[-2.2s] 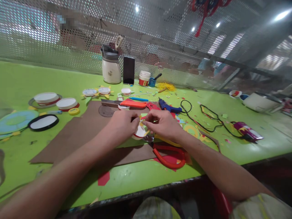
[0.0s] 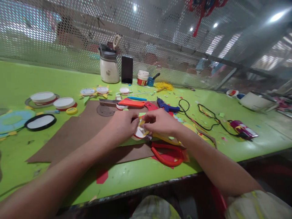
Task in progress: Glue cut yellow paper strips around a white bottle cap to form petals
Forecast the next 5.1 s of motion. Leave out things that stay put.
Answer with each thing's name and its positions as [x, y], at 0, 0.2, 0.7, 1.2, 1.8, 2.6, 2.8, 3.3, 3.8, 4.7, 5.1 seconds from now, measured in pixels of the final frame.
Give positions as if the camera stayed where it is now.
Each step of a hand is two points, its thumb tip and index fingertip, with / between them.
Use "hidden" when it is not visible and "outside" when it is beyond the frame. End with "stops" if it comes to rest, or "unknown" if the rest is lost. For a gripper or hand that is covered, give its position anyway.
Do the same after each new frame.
white cap with yellow paper petals: [141, 131] [138, 130] [136, 123] [138, 127] [142, 130] [141, 130] [140, 129] [141, 131] [141, 131] [146, 110] [141, 113]
left hand: [138, 119]/[137, 126] [137, 117]/[136, 123] [135, 112]/[134, 118] [138, 115]/[139, 119] [140, 116]/[141, 121] [139, 117]/[141, 122] [138, 116]/[139, 123] [144, 119]/[143, 124] [144, 118]/[143, 123] [148, 113]/[148, 114] [141, 110]/[140, 112]
right hand: [145, 125]/[145, 127] [149, 111]/[151, 115] [149, 113]/[149, 117] [143, 120]/[145, 119] [145, 120]/[146, 121] [146, 120]/[146, 119] [147, 115]/[148, 117] [149, 114]/[148, 115] [146, 124]/[150, 124] [149, 117]/[151, 116] [146, 114]/[150, 115]

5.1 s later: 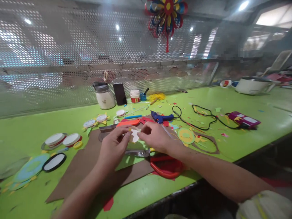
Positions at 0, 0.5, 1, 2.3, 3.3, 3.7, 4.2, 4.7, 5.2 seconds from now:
white cap with yellow paper petals: [134, 134] [139, 145] [136, 147] [126, 137] [132, 145] stops
blue hot glue gun: [160, 117] [160, 117] [160, 117] [165, 102] [148, 134] [148, 134] [147, 135] [147, 134] [148, 131]
left hand: [133, 132]/[133, 133] [140, 138]/[141, 140] [139, 138]/[139, 142] [125, 130]/[126, 134] [130, 139]/[128, 143] stops
right hand: [139, 134]/[143, 133] [139, 134]/[140, 136] [138, 135]/[139, 137] [165, 110]/[162, 109] [150, 140]/[155, 142] [150, 141]/[155, 143] [150, 141]/[153, 142] [150, 141]/[154, 142] [152, 138]/[157, 141]

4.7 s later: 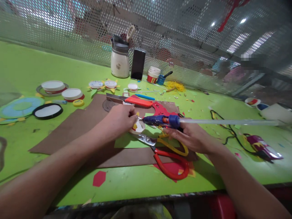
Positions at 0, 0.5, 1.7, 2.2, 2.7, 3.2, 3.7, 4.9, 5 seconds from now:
white cap with yellow paper petals: [139, 126] [139, 126] [143, 125] [145, 125] [145, 126] [146, 126] [145, 128] [145, 131] [145, 131]
blue hot glue gun: [162, 121] [165, 119] hidden [180, 113] stops
left hand: [136, 118]/[135, 122] [137, 118]/[134, 122] [148, 115]/[143, 119] [149, 117]/[147, 119] [149, 118]/[147, 120] [146, 117]/[143, 122] [146, 119]/[141, 124] [145, 121]/[139, 126] [144, 121]/[139, 126]
right hand: [164, 130]/[166, 133] [168, 128]/[169, 133] [158, 114]/[154, 113] [152, 114]/[154, 118] [151, 115]/[152, 116] [154, 114]/[157, 118] [151, 119]/[152, 122] [150, 122]/[149, 125] [150, 122]/[150, 125]

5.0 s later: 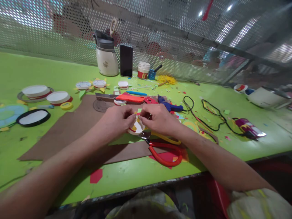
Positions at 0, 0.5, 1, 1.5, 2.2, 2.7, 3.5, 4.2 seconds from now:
white cap with yellow paper petals: [137, 127] [137, 127] [137, 127] [138, 129] [140, 130] [138, 128] [131, 117] [133, 111]
left hand: [136, 117]/[131, 123] [136, 117]/[131, 123] [136, 117]/[131, 124] [139, 118]/[133, 124] [140, 119]/[135, 125] [137, 117]/[134, 123] [132, 97]/[134, 100] [133, 106]/[134, 108]
right hand: [142, 117]/[142, 120] [143, 118]/[143, 121] [143, 118]/[143, 121] [142, 123]/[145, 124] [146, 125]/[145, 128] [144, 118]/[146, 122] [137, 118]/[143, 122] [133, 113]/[139, 120]

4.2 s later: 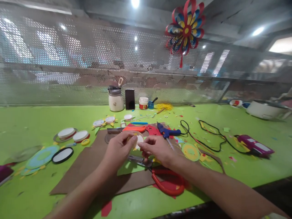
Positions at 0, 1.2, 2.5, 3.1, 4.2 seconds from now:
white cap with yellow paper petals: [138, 142] [137, 141] [136, 143] [137, 146] [137, 148]
blue hot glue gun: [166, 131] [165, 130] [162, 131] [155, 139] [154, 143]
left hand: [137, 138]/[138, 139] [139, 138]/[137, 144] [138, 140]/[135, 145] [139, 143]/[136, 148] [137, 145]/[135, 149]
right hand: [137, 144]/[143, 149] [170, 132]/[167, 131] [168, 140]/[166, 141] [161, 147]/[161, 149] [159, 152]/[159, 151]

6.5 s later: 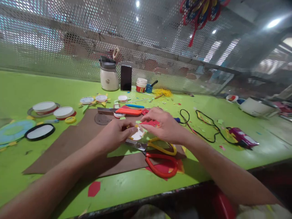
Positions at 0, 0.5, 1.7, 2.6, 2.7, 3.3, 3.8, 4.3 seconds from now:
white cap with yellow paper petals: [136, 134] [138, 138] [137, 139] [137, 140] stops
left hand: [138, 130]/[136, 134] [140, 133]/[141, 135] [136, 137]/[139, 136] [140, 133]/[138, 137] [140, 134]/[138, 137] [139, 135]/[137, 139] stops
right hand: [145, 125]/[142, 124] [139, 127]/[143, 130] [143, 130]/[144, 131] [141, 132]/[145, 134] [141, 132]/[144, 134] [142, 134]/[144, 137] stops

